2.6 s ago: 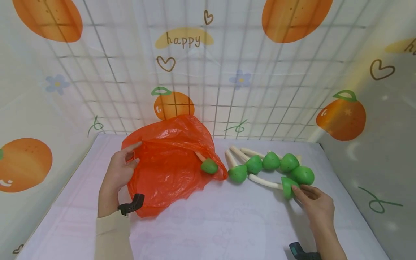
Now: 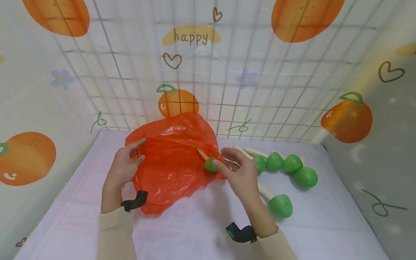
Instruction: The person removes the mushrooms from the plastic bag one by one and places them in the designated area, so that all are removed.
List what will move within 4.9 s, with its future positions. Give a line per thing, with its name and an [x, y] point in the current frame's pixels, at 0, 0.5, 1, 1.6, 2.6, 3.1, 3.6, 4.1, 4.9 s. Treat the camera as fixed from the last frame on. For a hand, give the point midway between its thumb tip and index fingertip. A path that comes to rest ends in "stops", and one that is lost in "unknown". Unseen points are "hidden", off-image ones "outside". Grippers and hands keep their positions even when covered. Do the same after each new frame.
green-capped toy mushroom with white stem: [209, 162] [208, 164] [209, 163] [205, 164] [202, 164] [194, 166] [194, 169] [205, 171] [245, 165]
right hand: [231, 154] [214, 160] [216, 159] [216, 160] [216, 162] [211, 164] [213, 166] [226, 168] [268, 162]

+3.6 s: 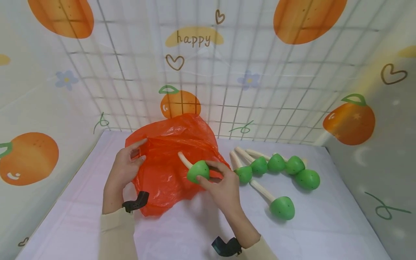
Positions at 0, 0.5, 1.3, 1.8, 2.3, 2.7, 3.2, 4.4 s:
green-capped toy mushroom with white stem: [196, 170] [207, 172] [248, 166] [284, 168] [300, 182] [306, 190] [305, 194] [301, 197]
right hand: [214, 167] [228, 169] [270, 163] [304, 166] [320, 179] [326, 186] [324, 192] [321, 192]

